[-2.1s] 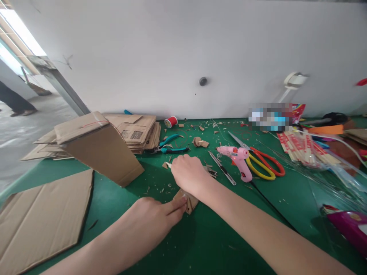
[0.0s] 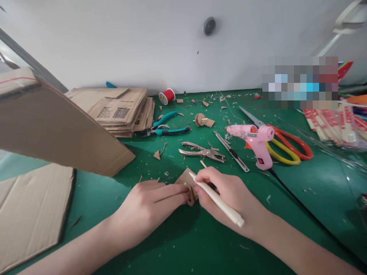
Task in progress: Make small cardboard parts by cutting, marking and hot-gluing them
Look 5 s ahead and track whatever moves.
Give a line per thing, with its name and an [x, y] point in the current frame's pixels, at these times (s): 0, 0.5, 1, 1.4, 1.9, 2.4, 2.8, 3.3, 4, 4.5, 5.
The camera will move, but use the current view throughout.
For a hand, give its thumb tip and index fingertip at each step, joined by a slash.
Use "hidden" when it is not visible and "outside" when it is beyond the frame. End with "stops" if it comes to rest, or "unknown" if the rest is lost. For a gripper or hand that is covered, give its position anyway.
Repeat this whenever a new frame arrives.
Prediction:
white marker pen: [217, 199] [218, 199] [220, 199] [216, 204] [219, 200] [219, 200] [219, 199] [228, 214] [225, 210] [224, 205] [218, 204]
small cardboard template with hole: [189, 194] [188, 193] [184, 187] [181, 184] [183, 190] [183, 190] [184, 189] [186, 191] stops
left hand: [178, 202]/[190, 199] [177, 202]/[187, 198] [171, 192]/[182, 189] [169, 187]/[178, 186] [168, 192]/[179, 195] [171, 192]/[180, 194] [172, 192]/[182, 193] [175, 198]/[182, 197] [178, 199]/[183, 200] [177, 201]/[183, 201] [176, 201]/[187, 198]
right hand: [199, 188]/[198, 186] [199, 188]/[198, 186] [200, 188]/[200, 186] [200, 188]/[198, 193] [201, 186]/[200, 187] [201, 186]/[200, 187] [200, 187]/[200, 188] [206, 212]/[206, 212] [205, 208]/[205, 208] [204, 199]/[206, 200] [200, 195]/[199, 198]

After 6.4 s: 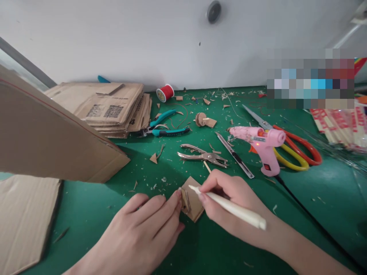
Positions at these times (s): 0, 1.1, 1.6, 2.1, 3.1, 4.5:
white marker pen: [229, 206] [226, 191] [219, 193] [219, 202] [225, 205] hidden
small cardboard template with hole: [185, 202] [184, 200] [186, 202] [184, 201] [186, 202] [161, 219]
left hand: [180, 224]/[183, 210] [171, 212]/[181, 205] [173, 214]/[182, 206] [173, 206]/[183, 205] [174, 208]/[183, 205] [165, 215]/[163, 206]
right hand: [201, 201]/[202, 203] [201, 183]/[201, 187] [197, 184]/[195, 186] [197, 196]/[198, 200] [201, 197]/[206, 203] [222, 205]/[215, 205]

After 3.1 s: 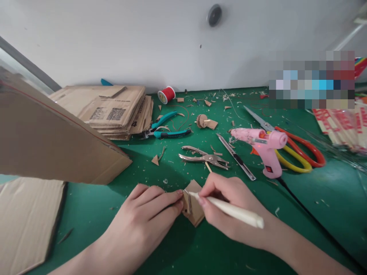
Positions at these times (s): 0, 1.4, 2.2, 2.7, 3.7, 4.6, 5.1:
white marker pen: [226, 209] hidden [207, 166] [213, 176] hidden hidden hidden
marked cardboard square: [194, 203] [194, 203] [194, 203] [187, 190] [168, 161] [123, 127] [120, 127]
small cardboard template with hole: [187, 204] [161, 242] hidden hidden [147, 248] stops
scissors with red and yellow handles: [291, 147] [291, 147] [291, 147] [291, 147] [281, 141] [246, 194] [243, 226]
left hand: [175, 211]/[184, 207] [166, 217]/[164, 208] [166, 245]/[204, 186] [167, 238]/[199, 186] [165, 227]/[157, 152] unknown
right hand: [202, 199]/[207, 205] [223, 208]/[216, 207] [225, 175]/[218, 181] [236, 172]/[221, 173] [298, 164]/[297, 160] outside/[227, 230] unknown

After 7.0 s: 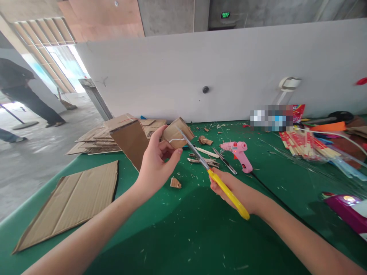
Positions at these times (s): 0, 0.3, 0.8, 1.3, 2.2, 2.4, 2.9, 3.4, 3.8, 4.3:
marked cardboard square: [178, 133] [178, 133] [177, 137] [159, 121] [177, 134] [177, 134] [176, 135] [176, 135] [175, 139] [177, 138]
scissors with red and yellow handles: [213, 174] [213, 174] [213, 174] [217, 167] [214, 172] [214, 172] [212, 174] stops
left hand: [181, 152]/[169, 127] [181, 152]/[170, 127] [169, 134]/[170, 133] [156, 126]/[154, 125] [179, 143]/[178, 148] [180, 143]/[179, 148] [180, 145]/[179, 147] [179, 146]/[178, 148] [173, 137]/[171, 148] [173, 137]/[170, 150]
right hand: [208, 185]/[211, 186] [207, 185]/[210, 186] [210, 185]/[210, 187] [216, 178]/[211, 178] [207, 182]/[208, 180] [207, 182]/[208, 180] [208, 183]/[210, 183] [207, 185]/[215, 186] [208, 186]/[213, 187] [207, 189]/[217, 189]

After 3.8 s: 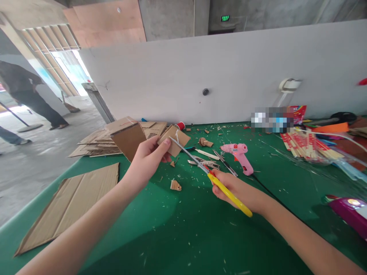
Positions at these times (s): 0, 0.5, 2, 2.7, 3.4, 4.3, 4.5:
marked cardboard square: [174, 141] [176, 141] [179, 143] [181, 144] [183, 148] [182, 148] [187, 152]
left hand: [172, 140]/[170, 150] [172, 139]/[169, 153] [175, 143]/[175, 165] [178, 145]/[173, 168] [179, 149]/[174, 170] [179, 147]/[172, 172] [183, 151]/[176, 173]
right hand: [208, 189]/[213, 189] [207, 191]/[217, 191] [206, 188]/[215, 191] [204, 188]/[214, 190] [203, 190]/[213, 192] [201, 195]/[209, 199] [202, 196]/[209, 198]

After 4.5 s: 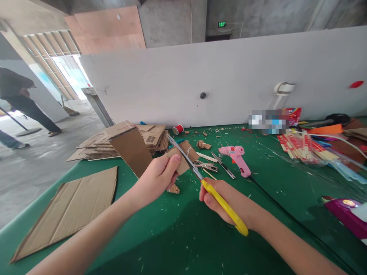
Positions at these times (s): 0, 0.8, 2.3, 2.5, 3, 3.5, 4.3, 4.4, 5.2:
marked cardboard square: [183, 156] [188, 155] [189, 152] [187, 141] [184, 134] [181, 133] [183, 141] stops
scissors with red and yellow handles: [205, 183] [219, 169] [223, 165] [221, 166] [220, 171] [217, 174] [215, 176] stops
left hand: [180, 154]/[173, 177] [176, 169]/[163, 177] [185, 154]/[184, 157] [181, 144]/[184, 150] [180, 138]/[176, 144] [174, 137]/[168, 143] [178, 143]/[167, 150] stops
right hand: [198, 198]/[207, 200] [213, 167]/[215, 191] [219, 165]/[212, 180] [217, 167]/[211, 179] [215, 177]/[209, 179] [214, 184]/[207, 180] [209, 188]/[209, 186] [209, 188]/[209, 186] [208, 184]/[221, 194]

